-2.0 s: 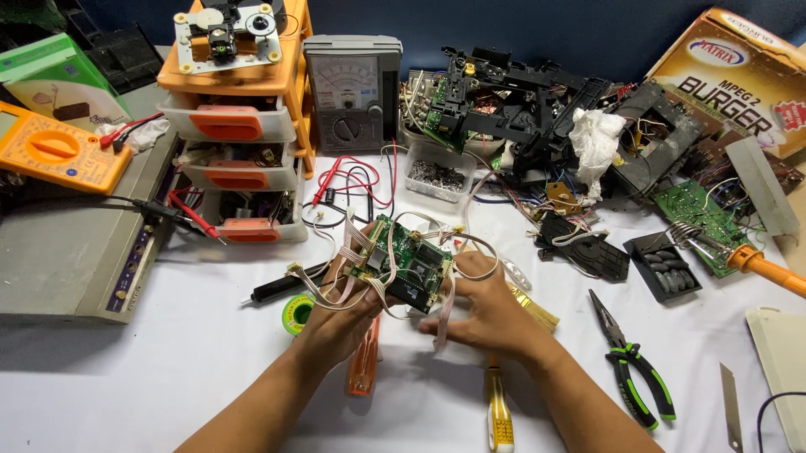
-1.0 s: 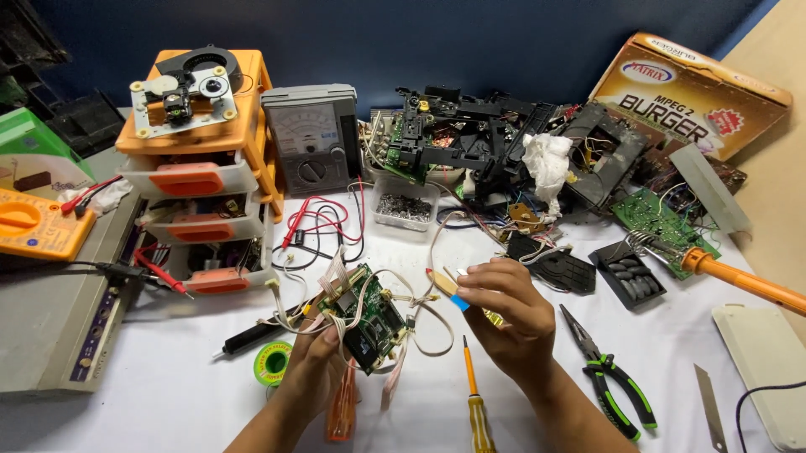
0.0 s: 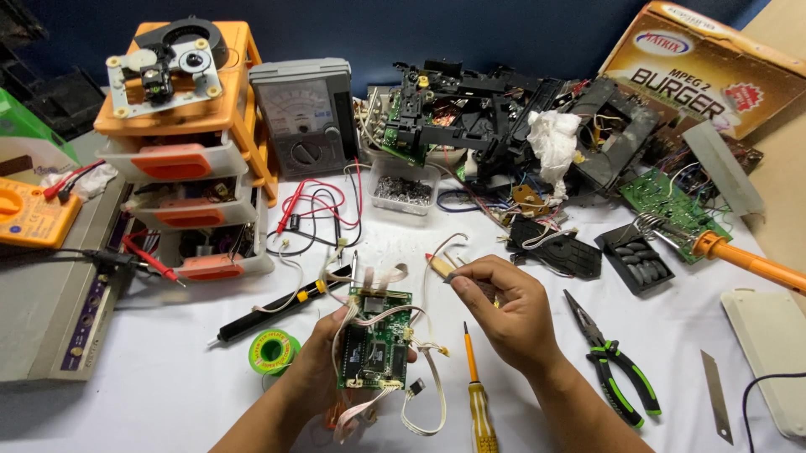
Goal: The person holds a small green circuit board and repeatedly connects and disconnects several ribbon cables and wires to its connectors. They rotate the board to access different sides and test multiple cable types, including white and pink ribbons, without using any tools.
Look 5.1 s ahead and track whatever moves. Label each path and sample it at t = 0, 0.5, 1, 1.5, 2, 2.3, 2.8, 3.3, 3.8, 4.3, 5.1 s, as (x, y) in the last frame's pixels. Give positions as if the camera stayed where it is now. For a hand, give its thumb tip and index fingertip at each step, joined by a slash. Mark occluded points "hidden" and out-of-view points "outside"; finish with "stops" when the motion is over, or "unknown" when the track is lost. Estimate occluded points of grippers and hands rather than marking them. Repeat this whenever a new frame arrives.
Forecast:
small green circuit board with wires: (377, 340) (379, 348) (373, 345) (373, 339) (381, 357) (387, 366) (367, 339) (363, 337) (364, 338) (365, 339) (382, 355)
white flat ribbon cable with blue tips: (458, 273) (460, 287) (455, 296) (457, 296) (445, 300) (435, 304) (444, 273) (447, 274) (462, 270) (464, 276) (432, 277)
left hand: (350, 304)/(402, 312) (359, 314)/(406, 321) (354, 307)/(401, 321) (350, 306)/(399, 321) (363, 333)/(416, 305) (373, 343)/(418, 329) (342, 313)/(389, 288) (338, 313)/(388, 296) (333, 313)/(391, 295) (338, 314)/(395, 292) (361, 334)/(411, 311)
right hand: (458, 283)/(452, 280) (449, 288)/(448, 298) (451, 288)/(454, 308) (452, 286)/(459, 308) (442, 296)/(438, 306) (434, 302)/(430, 313) (469, 282)/(470, 278) (462, 271)/(470, 254) (485, 251)/(482, 249) (490, 248)/(485, 244) (424, 299)/(429, 324)

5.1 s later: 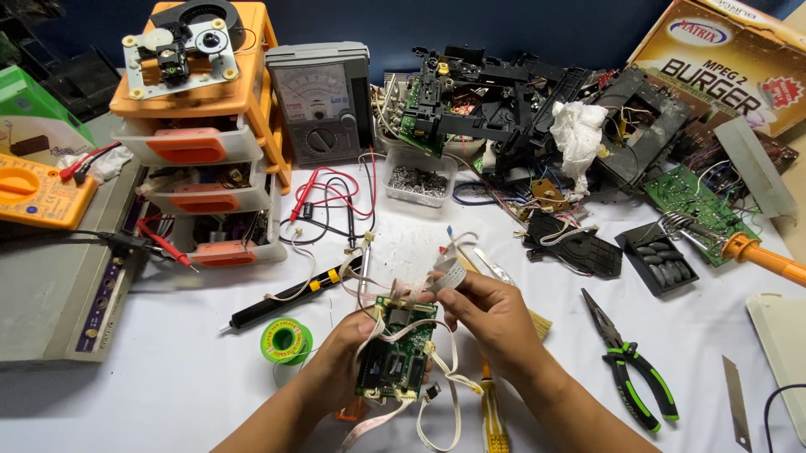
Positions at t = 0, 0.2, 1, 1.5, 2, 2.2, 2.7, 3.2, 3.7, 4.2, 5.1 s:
small green circuit board with wires: (397, 347) (399, 348) (397, 331) (405, 344) (408, 345) (409, 346) (410, 349) (409, 346) (410, 347) (411, 351) (404, 341)
white flat ribbon cable with blue tips: (450, 271) (460, 266) (474, 263) (456, 282) (450, 284) (451, 284) (451, 286) (448, 286) (446, 284) (451, 286) (444, 281)
left hand: (377, 326)/(427, 304) (381, 326)/(431, 301) (376, 296)/(423, 304) (387, 305)/(420, 308) (392, 313)/(419, 303) (392, 313)/(418, 306) (390, 314)/(415, 303) (389, 310)/(406, 309) (393, 306)/(416, 310) (393, 305)/(405, 312) (388, 291)/(425, 296)
right hand: (441, 292)/(445, 317) (452, 286)/(450, 308) (460, 286)/(457, 272) (446, 304)/(445, 293) (439, 304)/(442, 294) (439, 303)/(441, 293) (438, 304)/(440, 295) (437, 304)/(438, 296) (437, 306)/(438, 299) (434, 307)/(433, 294) (438, 301)/(444, 306)

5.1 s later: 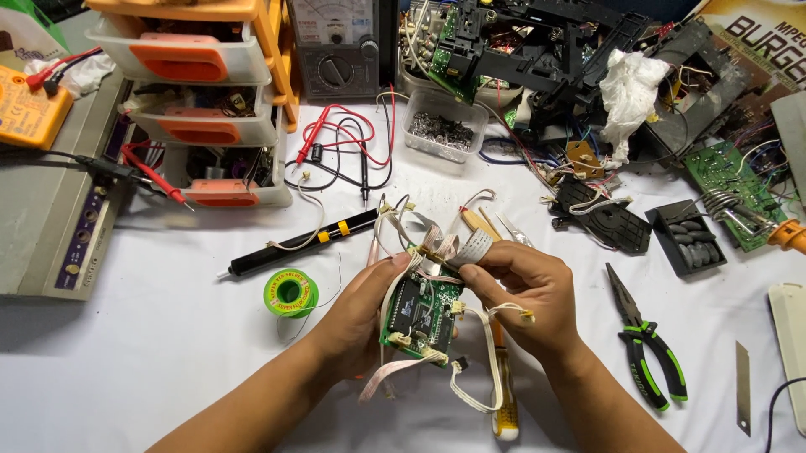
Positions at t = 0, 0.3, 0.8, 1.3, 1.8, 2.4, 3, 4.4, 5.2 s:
small green circuit board with wires: (423, 311) (424, 310) (424, 313) (426, 319) (429, 324) (425, 316) (425, 320) (420, 297) (401, 291)
white flat ribbon cable with blue tips: (474, 249) (472, 247) (473, 251) (478, 252) (478, 257) (474, 248) (478, 252) (604, 287) (556, 272)
left hand: (410, 255)/(448, 264) (410, 254)/(449, 260) (413, 257)/(444, 271) (416, 261)/(444, 274) (422, 262)/(440, 284) (412, 260)/(450, 269) (416, 260)/(453, 277) (431, 336)/(427, 251) (409, 325)/(401, 221)
right hand: (465, 271)/(471, 277) (462, 269)/(467, 280) (461, 269)/(465, 278) (464, 272)/(470, 281) (463, 268)/(465, 274) (468, 270)/(472, 275) (464, 272)/(467, 275) (574, 274)/(564, 247) (619, 289)/(614, 290)

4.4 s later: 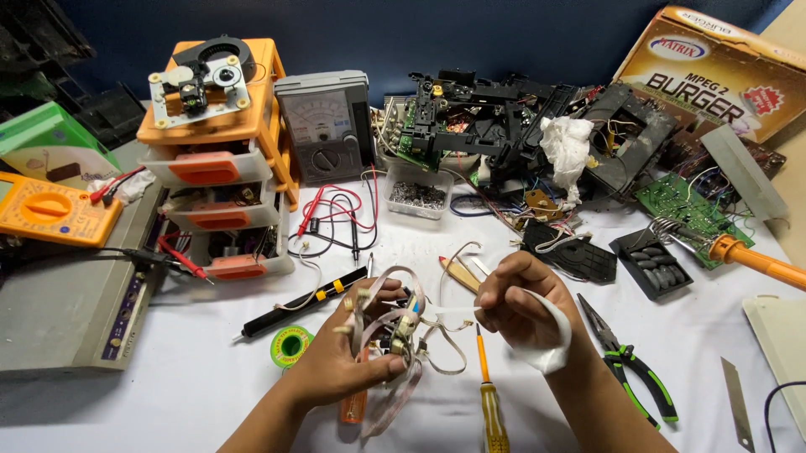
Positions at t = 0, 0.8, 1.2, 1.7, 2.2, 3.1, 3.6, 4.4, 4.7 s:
small green circuit board with wires: (393, 332) (374, 327) (359, 304) (361, 303) (372, 317) (394, 363) (376, 318) (377, 278) (415, 258)
white flat ribbon cable with blue tips: (535, 306) (488, 296) (527, 261) (477, 256) (476, 254) (465, 284) (460, 289) (429, 271) (436, 201)
left hand: (401, 363)/(398, 294) (382, 354)/(370, 271) (357, 315)/(350, 251) (338, 286)/(361, 265) (350, 297)/(381, 271) (385, 338)/(414, 309) (352, 282)/(394, 291) (372, 250)/(377, 234) (412, 259)/(406, 205)
right hand: (509, 298)/(501, 277) (538, 304)/(531, 305) (549, 247)/(520, 258) (541, 240)/(506, 241) (532, 245)/(502, 235) (505, 250)/(502, 225) (496, 279)/(483, 268) (445, 294)/(469, 227) (452, 290)/(435, 261)

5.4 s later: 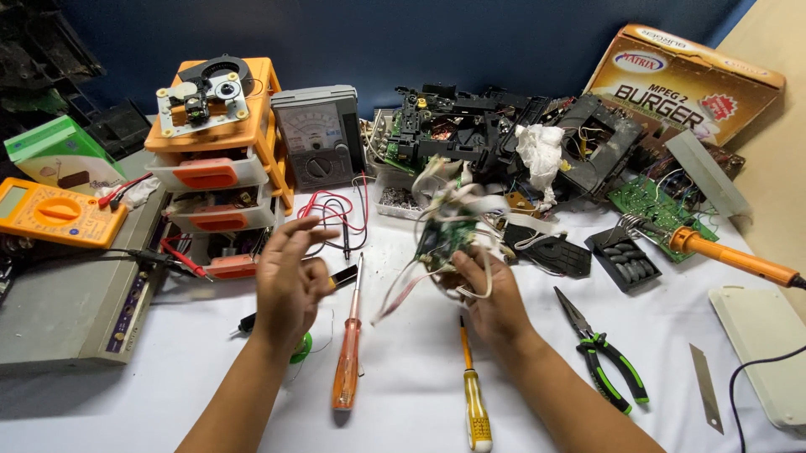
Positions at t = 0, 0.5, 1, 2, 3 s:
small green circuit board with wires: (447, 235) (421, 267) (420, 272) (394, 272) (394, 272)
white flat ribbon cable with blue tips: (489, 205) (449, 244) (441, 245) hidden (423, 240)
left hand: (303, 237)/(317, 219) (233, 255)/(251, 235) (199, 248)/(218, 229) (328, 230)/(349, 195) (107, 293)/(113, 273)
right hand: (452, 252)/(448, 255) (430, 276)/(433, 284) (433, 279)/(443, 298) (410, 305)/(404, 265) (439, 267)/(438, 241)

